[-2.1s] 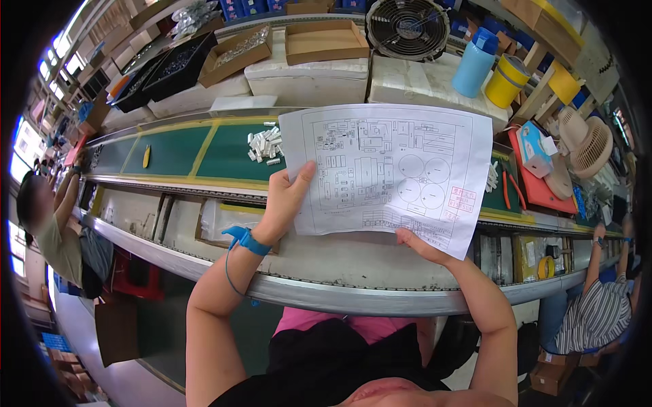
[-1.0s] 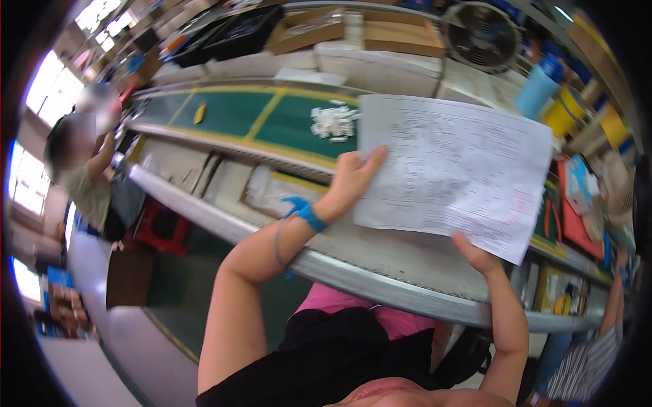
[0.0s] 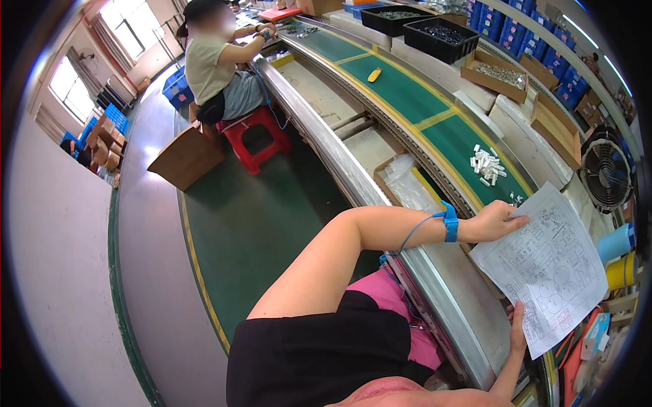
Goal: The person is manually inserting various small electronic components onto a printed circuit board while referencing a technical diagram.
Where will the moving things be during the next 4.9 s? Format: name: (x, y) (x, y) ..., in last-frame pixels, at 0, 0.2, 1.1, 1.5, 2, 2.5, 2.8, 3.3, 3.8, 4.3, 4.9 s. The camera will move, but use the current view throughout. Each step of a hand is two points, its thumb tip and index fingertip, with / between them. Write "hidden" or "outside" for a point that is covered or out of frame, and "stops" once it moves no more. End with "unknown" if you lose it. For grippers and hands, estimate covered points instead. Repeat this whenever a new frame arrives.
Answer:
printed circuit diagram sheet: (543, 267) (542, 268) (541, 266) (541, 266) (546, 273) (544, 275) (545, 270) (538, 245) stops
left hand: (526, 222)/(523, 222) (525, 223)/(522, 224) (524, 223)/(521, 223) (524, 225)/(520, 225) (520, 241)/(522, 233) (518, 233)/(518, 228) (519, 227)/(516, 224) (510, 212)/(507, 211) (512, 209)/(507, 210) unknown
right hand: (518, 303)/(513, 306) (516, 303)/(510, 306) (517, 301)/(510, 306) (517, 300)/(510, 306) (516, 299)/(510, 303) (514, 302)/(506, 308) (512, 306)/(513, 303) (505, 310)/(505, 304) (494, 315)/(494, 308) stops

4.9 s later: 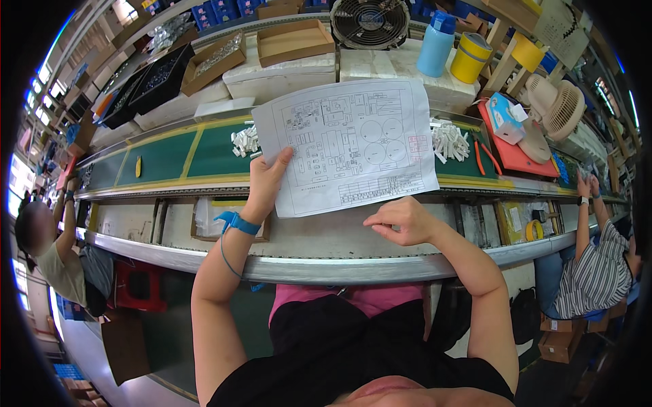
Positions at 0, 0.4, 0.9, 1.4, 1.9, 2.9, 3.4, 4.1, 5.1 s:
printed circuit diagram sheet: (348, 144) (346, 143) (349, 150) (372, 204) (377, 242) (373, 252) stops
small black electronic component: hidden hidden hidden hidden hidden (303, 157) (299, 161) (326, 172) hidden
left hand: (291, 150)/(294, 151) (289, 150)/(293, 151) (294, 153)/(298, 156) (336, 190)/(338, 194) (353, 219)/(350, 219) (303, 166)/(306, 155) (299, 166)/(297, 158) (319, 176)/(321, 170) unknown
right hand: (377, 228)/(370, 226) (375, 231)/(368, 230) (374, 229)/(368, 227) (448, 174)/(444, 163) (405, 192)/(401, 180) (395, 199)/(394, 192) stops

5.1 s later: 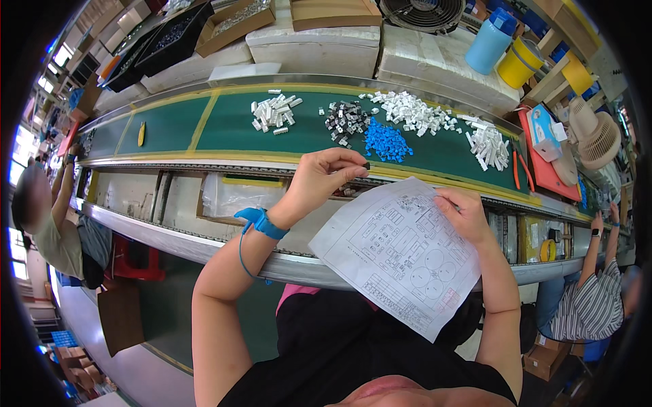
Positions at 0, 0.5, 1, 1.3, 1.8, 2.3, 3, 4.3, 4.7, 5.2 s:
printed circuit diagram sheet: (401, 253) (399, 253) (403, 253) (404, 252) (405, 222) (403, 217) (401, 202) (405, 190) (403, 185) (400, 179)
right hand: (436, 202)/(435, 194) (432, 203)/(431, 194) (429, 203)/(427, 196) (427, 203)/(426, 194) (442, 188)/(446, 159) (452, 186)/(453, 157) (458, 187)/(461, 151) (423, 205)/(422, 186) (422, 223)/(422, 206) (463, 199)/(462, 182)

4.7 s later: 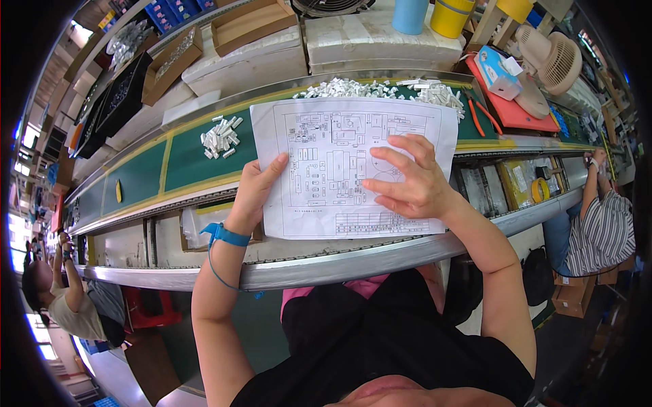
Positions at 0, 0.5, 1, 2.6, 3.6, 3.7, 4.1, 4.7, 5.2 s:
printed circuit diagram sheet: (352, 168) (349, 163) (344, 159) (339, 155) (346, 152) (346, 152) (346, 153) (351, 148) (348, 154)
right hand: (378, 200)/(372, 183) (410, 164)/(402, 147) (446, 114)/(445, 97) (416, 120)/(404, 120) (414, 123)/(406, 119) stops

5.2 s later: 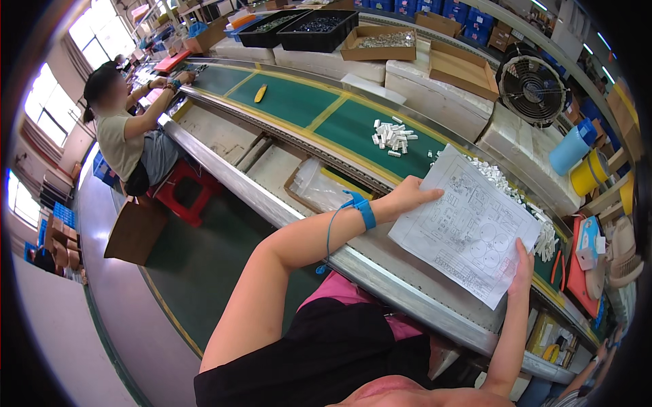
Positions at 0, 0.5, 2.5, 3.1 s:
left hand: (443, 193)/(438, 197) (434, 189)/(429, 194) (426, 196)/(428, 194) (426, 194)/(427, 193)

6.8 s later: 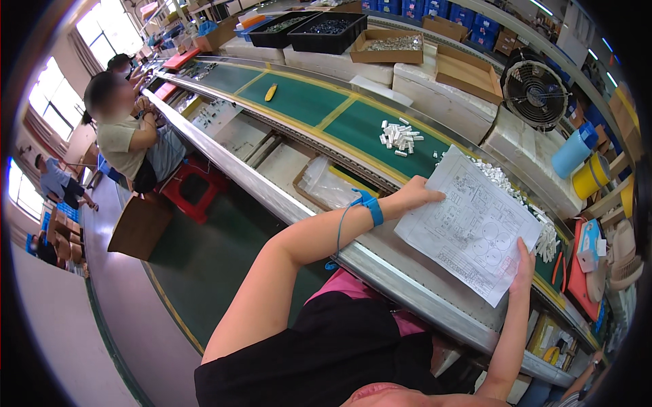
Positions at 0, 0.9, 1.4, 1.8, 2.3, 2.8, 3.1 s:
printed circuit board: (210, 112) (210, 112) (210, 112) (210, 112) (216, 114) (217, 118) (240, 133)

